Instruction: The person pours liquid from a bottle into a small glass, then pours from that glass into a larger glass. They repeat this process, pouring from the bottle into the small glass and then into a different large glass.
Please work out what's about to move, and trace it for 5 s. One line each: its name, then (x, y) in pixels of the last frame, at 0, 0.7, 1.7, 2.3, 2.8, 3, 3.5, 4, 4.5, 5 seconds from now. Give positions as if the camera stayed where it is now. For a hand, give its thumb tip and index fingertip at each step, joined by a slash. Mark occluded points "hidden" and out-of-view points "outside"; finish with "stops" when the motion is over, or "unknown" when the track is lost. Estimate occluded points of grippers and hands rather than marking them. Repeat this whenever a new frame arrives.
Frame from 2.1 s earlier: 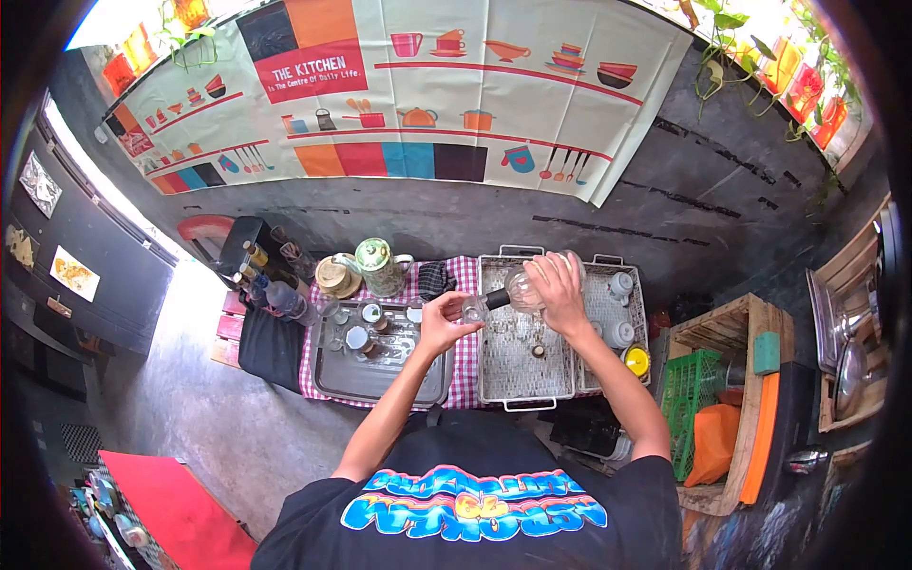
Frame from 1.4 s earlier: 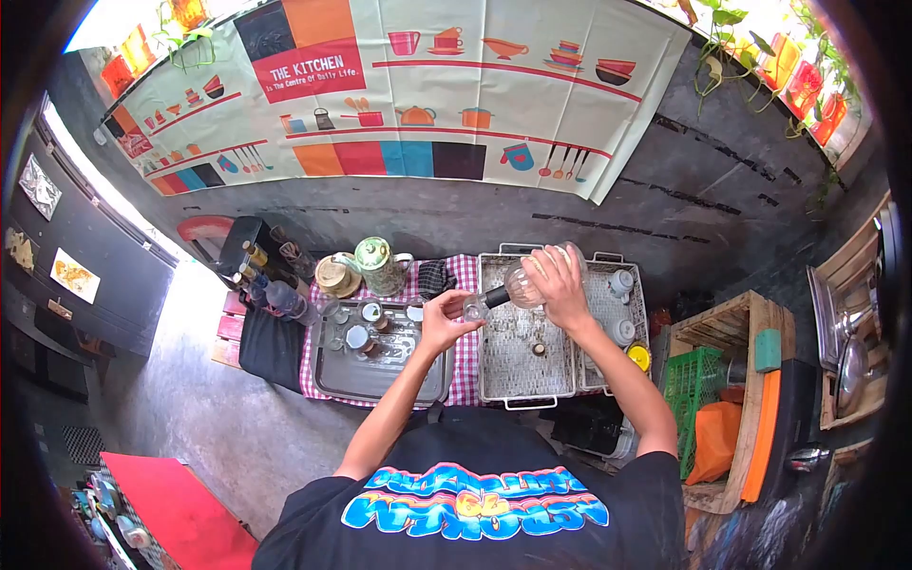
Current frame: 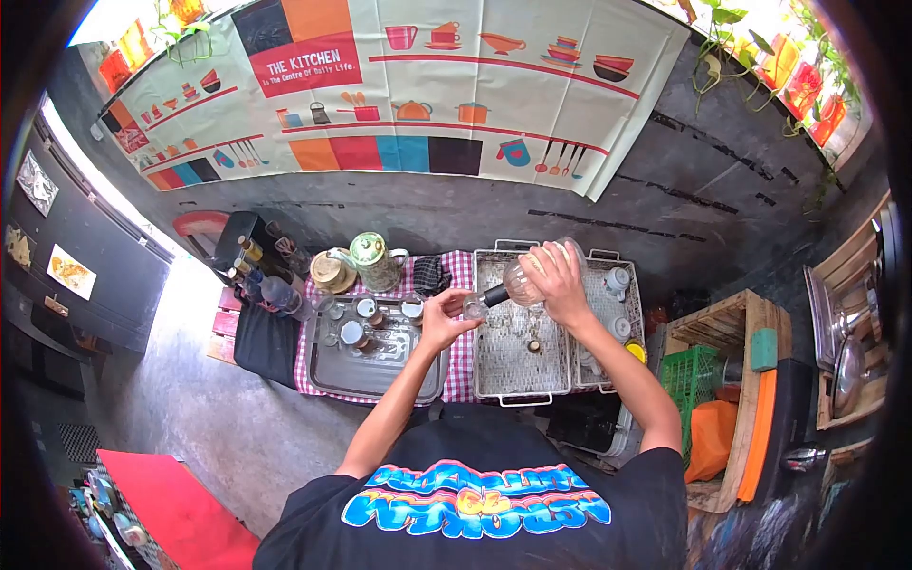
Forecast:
clear bottle with black neck: (533, 278) (540, 278) (545, 288) (520, 304) stops
small clear shot glass: (475, 306) (483, 306) (495, 307) (488, 308) (474, 320) (472, 320) (425, 323) (363, 321) (318, 327) (314, 325)
left hand: (482, 321)/(473, 294) (488, 322)/(479, 295) (502, 320)/(491, 296) (499, 320)/(485, 297) (488, 328)/(471, 309) (486, 329)/(468, 310) (441, 333)/(422, 314) (373, 328)/(358, 309) (328, 335)/(316, 318) (323, 333)/(311, 315)
right hand: (539, 282)/(525, 259) (548, 282)/(531, 259) (550, 297)/(545, 267) (506, 319)/(528, 285) (506, 318)/(532, 286) (510, 327)/(531, 304) (513, 335)/(526, 319) (417, 337)/(426, 324) (389, 313)/(395, 299) (385, 308)/(380, 316)

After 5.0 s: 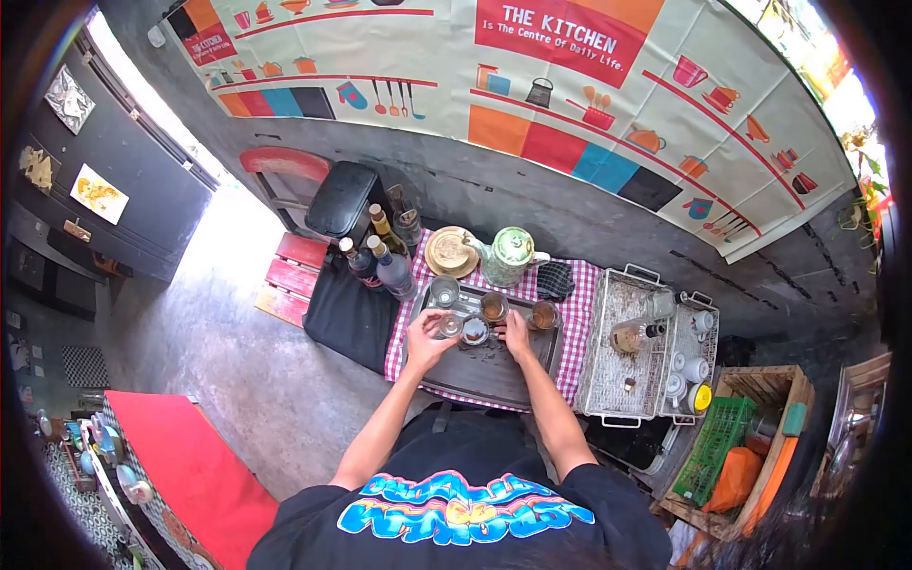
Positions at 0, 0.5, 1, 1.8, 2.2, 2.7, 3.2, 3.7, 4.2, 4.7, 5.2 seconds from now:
small clear shot glass: (449, 326) (453, 321) (476, 306) (496, 309) (496, 310) (502, 309) (509, 311) (511, 314) (513, 317) (511, 319) (505, 321)
glass mug of brown drink: (493, 308) (492, 308) (512, 311) (522, 321) (522, 319) (525, 317) (529, 319) (530, 322) (529, 323) (529, 324) (522, 325)
left hand: (461, 337)/(446, 314) (464, 332)/(450, 308) (485, 319)/(474, 291) (499, 322)/(500, 293) (499, 320)/(501, 295) (506, 322)/(511, 296) (512, 324)/(520, 298) unknown
right hand: (509, 309)/(499, 314) (508, 308)/(496, 319) (534, 307)/(521, 322) (545, 313)/(537, 331) (545, 312)/(539, 330) (549, 311)/(540, 329) (551, 313)/(541, 330) (553, 316)/(543, 334) (552, 318)/(542, 335) (551, 319)/(541, 336) (544, 320)/(533, 338)

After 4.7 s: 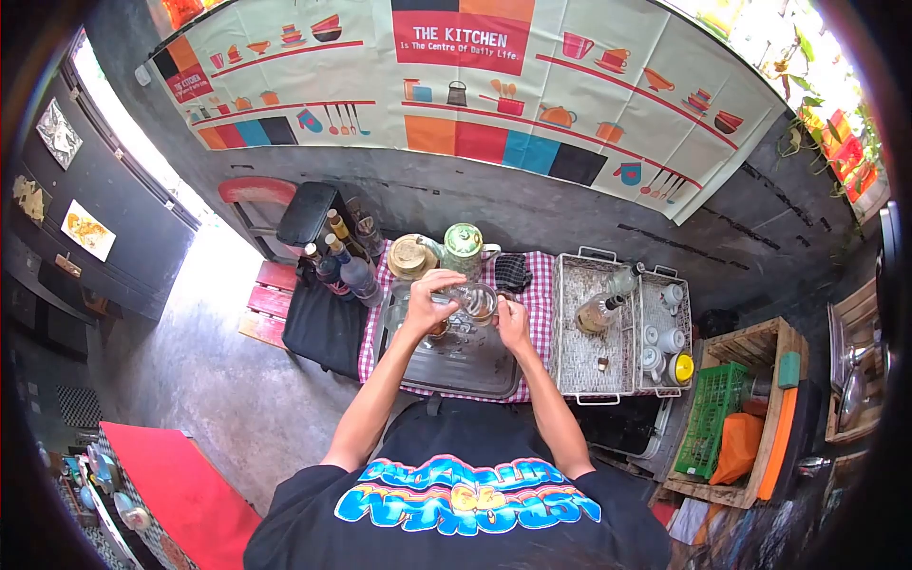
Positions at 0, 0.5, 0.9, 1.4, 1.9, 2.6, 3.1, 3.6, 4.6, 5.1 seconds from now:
small clear shot glass: (456, 294) (450, 296) (444, 296) (438, 294) (411, 299) (399, 304) (399, 307) (398, 310) (429, 320) (527, 316)
glass mug of brown drink: (480, 305) (473, 306) (466, 306) (462, 305) (460, 297) stops
left hand: (456, 302)/(463, 281) (448, 303)/(459, 282) (442, 303)/(455, 285) (439, 301)/(447, 282) (421, 304)/(414, 285) (407, 312)/(400, 289) (407, 314)/(399, 292) (407, 317)/(397, 297) (443, 324)/(430, 307) (539, 326)/(527, 305)
right hand: (500, 296)/(495, 316) (493, 297)/(486, 318) (486, 297)/(477, 317) (484, 295)/(471, 314) (478, 290)/(468, 308) (465, 291)/(460, 307) (469, 291)/(462, 305) (471, 295)/(468, 296) (497, 330)/(496, 325) (594, 322)/(611, 318)

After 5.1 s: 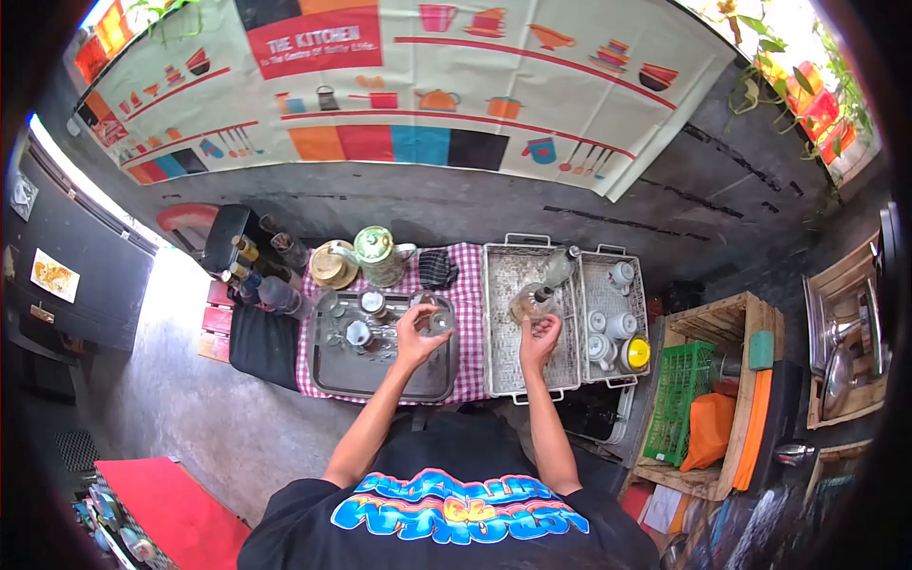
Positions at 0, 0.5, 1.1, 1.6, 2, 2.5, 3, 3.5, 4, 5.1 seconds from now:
clear bottle with black neck: (532, 304) (534, 299) (533, 301) (527, 307) (521, 318) (512, 313) (524, 298) (544, 297) (547, 291) (556, 283)
small clear shot glass: (437, 322) (484, 330) (486, 330) (484, 328) (481, 329) (484, 322) (486, 310) (489, 312) (490, 315) (496, 316)
left hand: (451, 331)/(437, 309) (499, 336)/(481, 318) (500, 338)/(483, 318) (498, 335)/(482, 315) (497, 334)/(480, 316) (499, 329)/(483, 310) (497, 322)/(486, 296) (498, 326)/(489, 297) (498, 330)/(489, 301) (503, 330)/(497, 301)
right hand: (522, 318)/(542, 312) (526, 309)/(553, 287) (543, 320)/(542, 278) (524, 330)/(544, 286) (514, 336)/(536, 296) (505, 330)/(525, 294) (527, 315)/(539, 278) (544, 312)/(542, 279) (552, 305)/(541, 276) (561, 294)/(545, 273)

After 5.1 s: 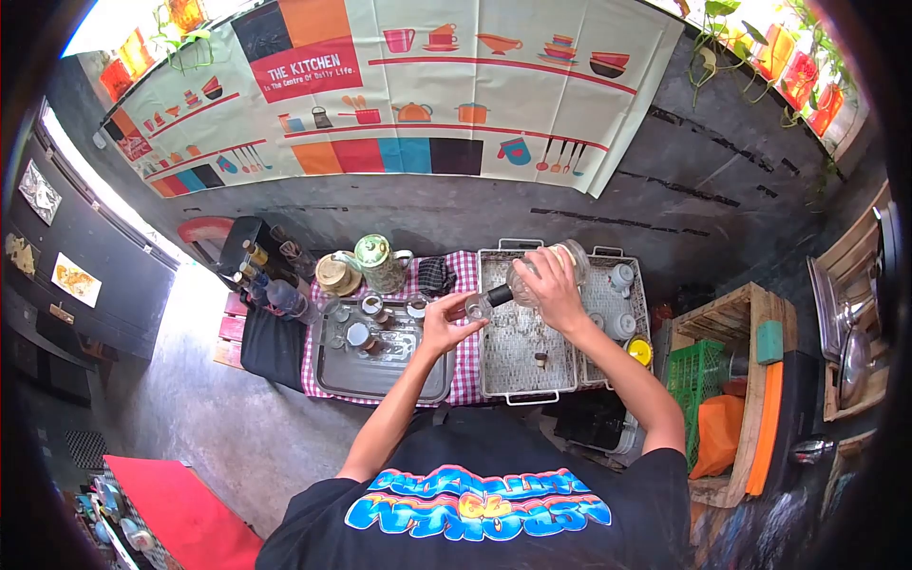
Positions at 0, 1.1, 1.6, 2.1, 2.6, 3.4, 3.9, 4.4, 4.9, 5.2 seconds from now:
clear bottle with black neck: (539, 278) (544, 271) (546, 268) (545, 266) (543, 264) (535, 286) (523, 308) stops
small clear shot glass: (477, 309) (483, 304) (484, 302) (484, 301) (481, 300) (480, 298) (475, 308) (475, 314) (440, 322) (379, 327)
left hand: (484, 322)/(478, 294) (489, 320)/(483, 290) (492, 318)/(484, 289) (492, 317)/(485, 288) (489, 315)/(482, 287) (488, 314)/(481, 286) (492, 317)/(477, 295) (491, 319)/(474, 301) (455, 327)/(437, 310) (394, 330)/(377, 315)
right hand: (538, 285)/(519, 263) (544, 279)/(522, 258) (545, 278)/(524, 257) (544, 276)/(523, 256) (541, 274)/(519, 254) (535, 294)/(527, 264) (508, 318)/(536, 287) (509, 321)/(538, 290) (518, 329)/(543, 309) (432, 329)/(439, 314)

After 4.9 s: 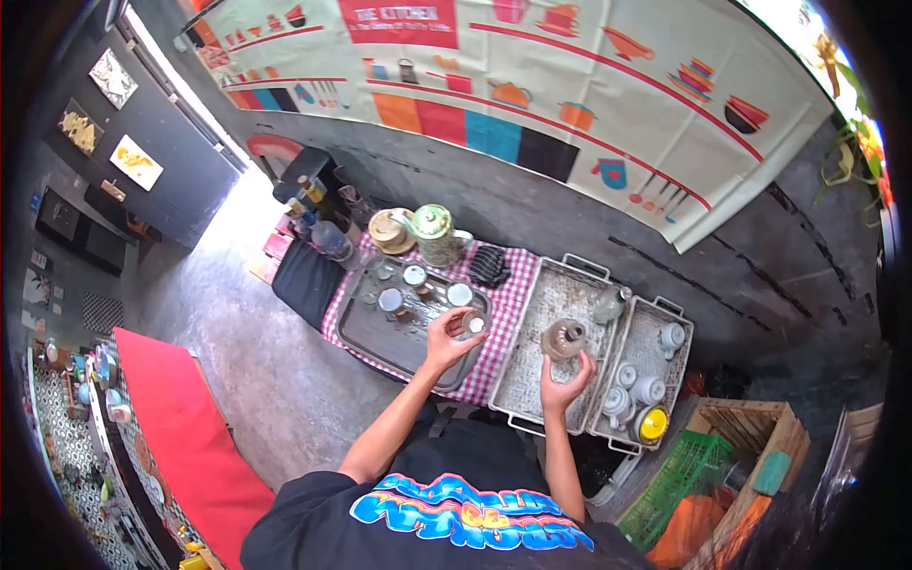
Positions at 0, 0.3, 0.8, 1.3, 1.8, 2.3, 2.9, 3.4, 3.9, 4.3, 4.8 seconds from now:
small clear shot glass: (473, 323) (410, 306) (328, 281) (322, 275) (319, 273) (319, 261) (355, 247) (384, 255) (395, 260) stops
clear glass mug: (382, 269) (382, 269) (382, 269) (383, 266) (376, 262) (368, 253) (409, 267) (428, 278) (435, 281) stops
left hand: (486, 335)/(474, 310) (424, 316)/(412, 293) (338, 287)/(328, 270) (330, 281)/(324, 264) (327, 280)/(322, 262) (326, 269)/(321, 251) (361, 261)/(359, 232) (388, 269)/(390, 240) (396, 274)/(399, 247) (397, 277)/(404, 252) (400, 276)/(410, 252)
right hand: (548, 359)/(581, 350) (462, 328)/(474, 316) (373, 275)/(379, 264) (388, 270)/(393, 265) (376, 266)/(382, 266) (370, 257)/(373, 256) (425, 264)/(417, 287) (446, 276)/(438, 299) (453, 281)/(446, 305) (459, 284)/(452, 307) (460, 284)/(452, 307)

